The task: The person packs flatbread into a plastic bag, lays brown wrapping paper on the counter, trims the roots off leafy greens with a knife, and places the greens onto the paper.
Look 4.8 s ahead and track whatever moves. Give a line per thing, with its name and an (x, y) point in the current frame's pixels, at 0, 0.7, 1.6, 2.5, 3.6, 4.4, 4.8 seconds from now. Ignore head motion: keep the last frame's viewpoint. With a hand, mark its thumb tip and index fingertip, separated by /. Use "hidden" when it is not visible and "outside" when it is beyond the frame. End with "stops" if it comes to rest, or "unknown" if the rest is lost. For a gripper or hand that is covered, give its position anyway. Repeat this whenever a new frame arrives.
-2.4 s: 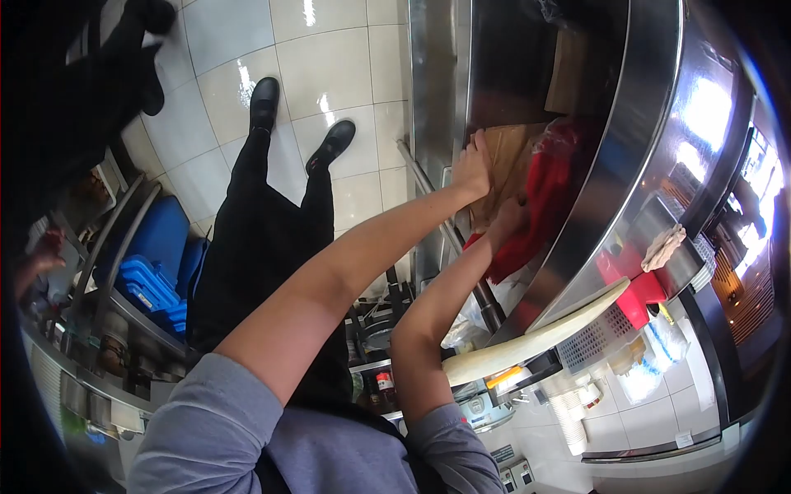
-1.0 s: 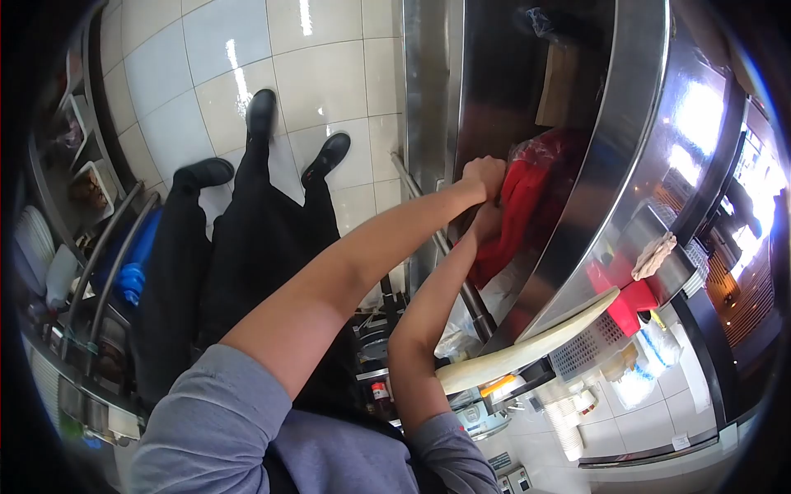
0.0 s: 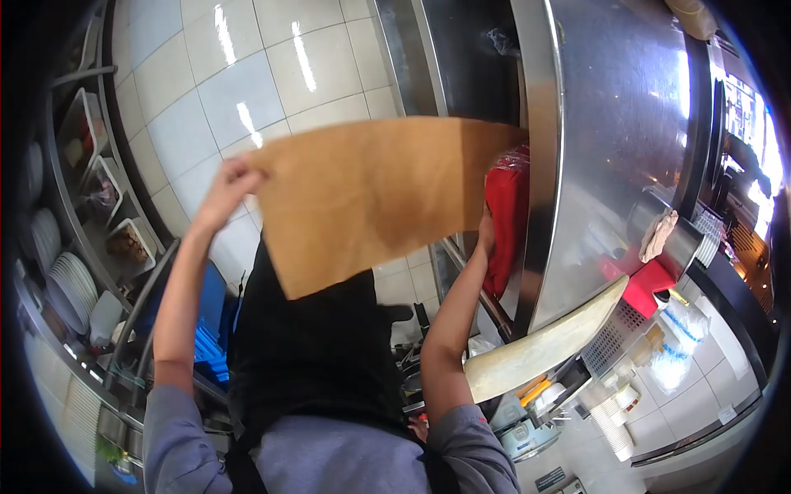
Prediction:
brown wrapping paper sheet: (377, 198) (102, 215) (617, 155) (620, 115) stops
right hand: (481, 206)/(500, 206) (193, 234)/(189, 200) (662, 194)/(682, 205) unknown

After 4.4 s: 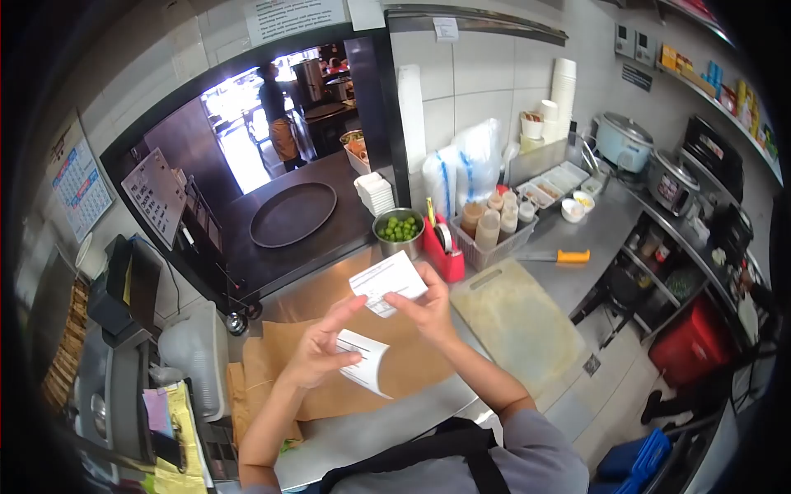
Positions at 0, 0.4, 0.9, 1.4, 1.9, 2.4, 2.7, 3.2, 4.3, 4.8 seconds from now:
white order slip: (387, 282) (407, 162) (408, 33) (409, 28) (404, 27) (404, 27) (404, 27) (404, 27) hidden hidden
white order slip: (363, 361) (397, 322) (408, 333) (408, 333) (409, 334) (408, 334) (411, 345) (307, 409) (260, 448) (254, 443)
white order slip: (445, 28) (445, 28) (445, 28) (445, 28) (442, 23) (445, 27) (322, 123) (218, 282) (247, 336) (240, 346)
left hand: (364, 364)/(363, 303) (392, 315)/(387, 303) (401, 324)/(396, 318) (402, 325)/(398, 319) (401, 325)/(398, 320) (402, 326)/(399, 320) (407, 336)/(398, 326) (304, 407)/(290, 399) (260, 447)/(251, 440) (255, 441)/(246, 435)
right hand: (385, 302)/(396, 270) (415, 170)/(410, 153) (410, 42)/(422, 37) (415, 34)/(418, 25) (427, 21)/(432, 17) (444, 40)/(462, 33) (348, 139)/(335, 121) (224, 282)/(214, 283) (245, 333)/(244, 333) (233, 327)/(227, 326)

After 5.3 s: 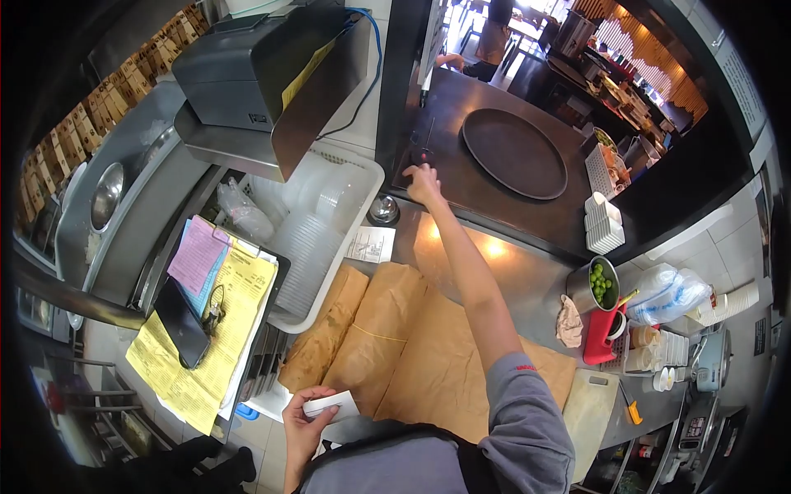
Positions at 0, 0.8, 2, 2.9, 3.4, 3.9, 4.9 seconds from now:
white order slip: (331, 405) (322, 399) outside hidden hidden hidden hidden
silver service bell: (383, 210) (412, 174) hidden hidden hidden hidden hidden
black receipt spike: (423, 159) (421, 139) hidden hidden hidden hidden hidden
left hand: (337, 409)/(327, 392) (326, 401)/(310, 382) outside unknown
right hand: (413, 186)/(406, 176) (407, 183)/(421, 164) outside unknown

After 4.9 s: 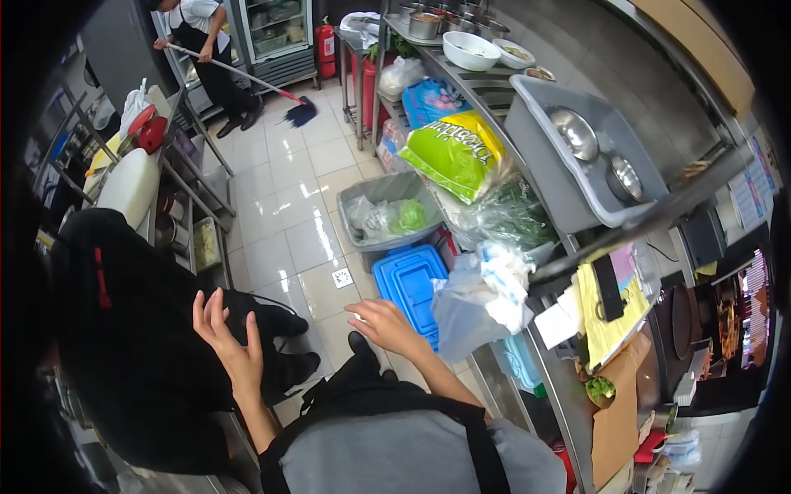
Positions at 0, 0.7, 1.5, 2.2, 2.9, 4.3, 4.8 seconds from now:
gray lined trash bin: (389, 214) (389, 214) (389, 214) (389, 214) (374, 188) (395, 207) (384, 205)
left hand: (246, 316)/(219, 291) (219, 244)/(208, 226) (263, 121)/(265, 106) (265, 114)/(269, 101) (291, 84)/(298, 75) (322, 44)/(329, 40) (337, 24)/(341, 28)
right hand: (354, 323)/(352, 309) (366, 257)/(369, 253) (379, 239)/(380, 245) (377, 244)/(378, 251) (401, 183)/(414, 190) (358, 154)/(364, 153) (357, 11)/(360, 9)

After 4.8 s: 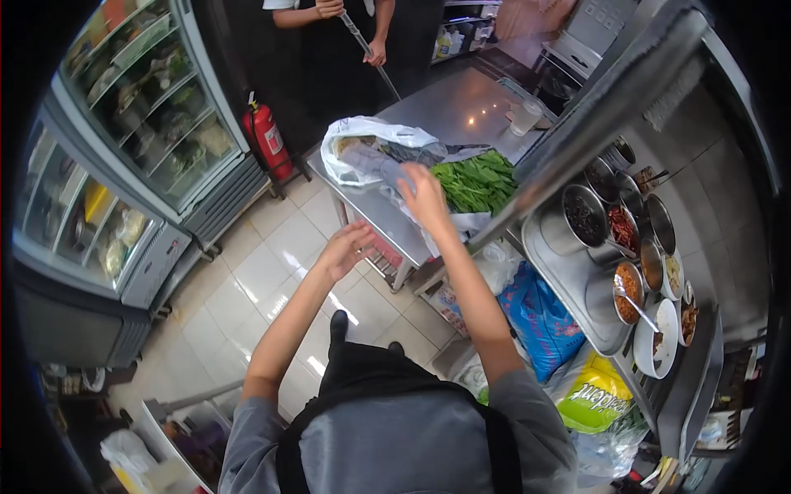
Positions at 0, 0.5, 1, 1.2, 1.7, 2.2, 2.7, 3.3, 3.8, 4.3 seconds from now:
newspaper-wrapped spring onions: (402, 191) (402, 191) (402, 191) (411, 189) (398, 208) (413, 217) (336, 179) (306, 146) (331, 131) (336, 124)
bunch of leafy greens: (460, 177) (460, 177) (460, 177) (460, 177) (460, 177) (460, 177) (460, 177) (460, 177) (437, 164) (433, 161)
left hand: (366, 230)/(369, 222) (398, 171)/(393, 177) (388, 177)/(387, 179) (374, 184)/(377, 182) (337, 192)/(347, 185) (341, 206)/(359, 189) (321, 164)/(325, 156) (303, 129)/(308, 123) (328, 104)/(337, 106) (329, 97)/(338, 98)
right hand: (408, 182)/(410, 169) (419, 168)/(443, 135) (412, 162)/(425, 135) (395, 190)/(401, 164) (376, 195)/(385, 171) (403, 210)/(405, 203) (333, 171)/(332, 167) (394, 138)/(398, 124) (412, 169)/(427, 138) (427, 159)/(427, 133)

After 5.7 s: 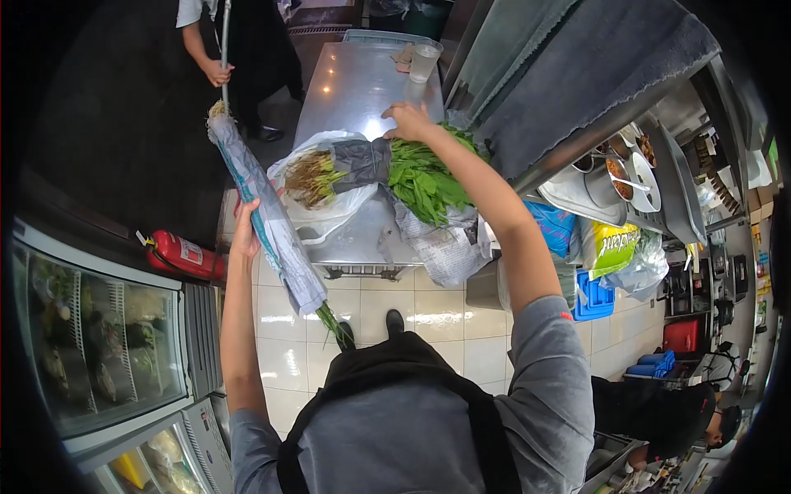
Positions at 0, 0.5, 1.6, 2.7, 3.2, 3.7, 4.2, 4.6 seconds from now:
newspaper-wrapped spring onions: (268, 220) (272, 214) (376, 96) hidden hidden hidden hidden hidden
left hand: (258, 199)/(265, 182) (272, 215)/(274, 187) (358, 99)/(380, 98) (621, 265)/(624, 254) (676, 295)/(678, 293) (702, 350)/(704, 347) (692, 317)/(691, 315) (701, 298)/(702, 296)
right hand: (387, 138)/(384, 118) (441, 152)/(439, 142) (428, 406)/(426, 406) (487, 428)/(485, 430) (651, 349)/(651, 342) (681, 361)/(682, 357) (682, 361)/(681, 361) (696, 334)/(695, 335)

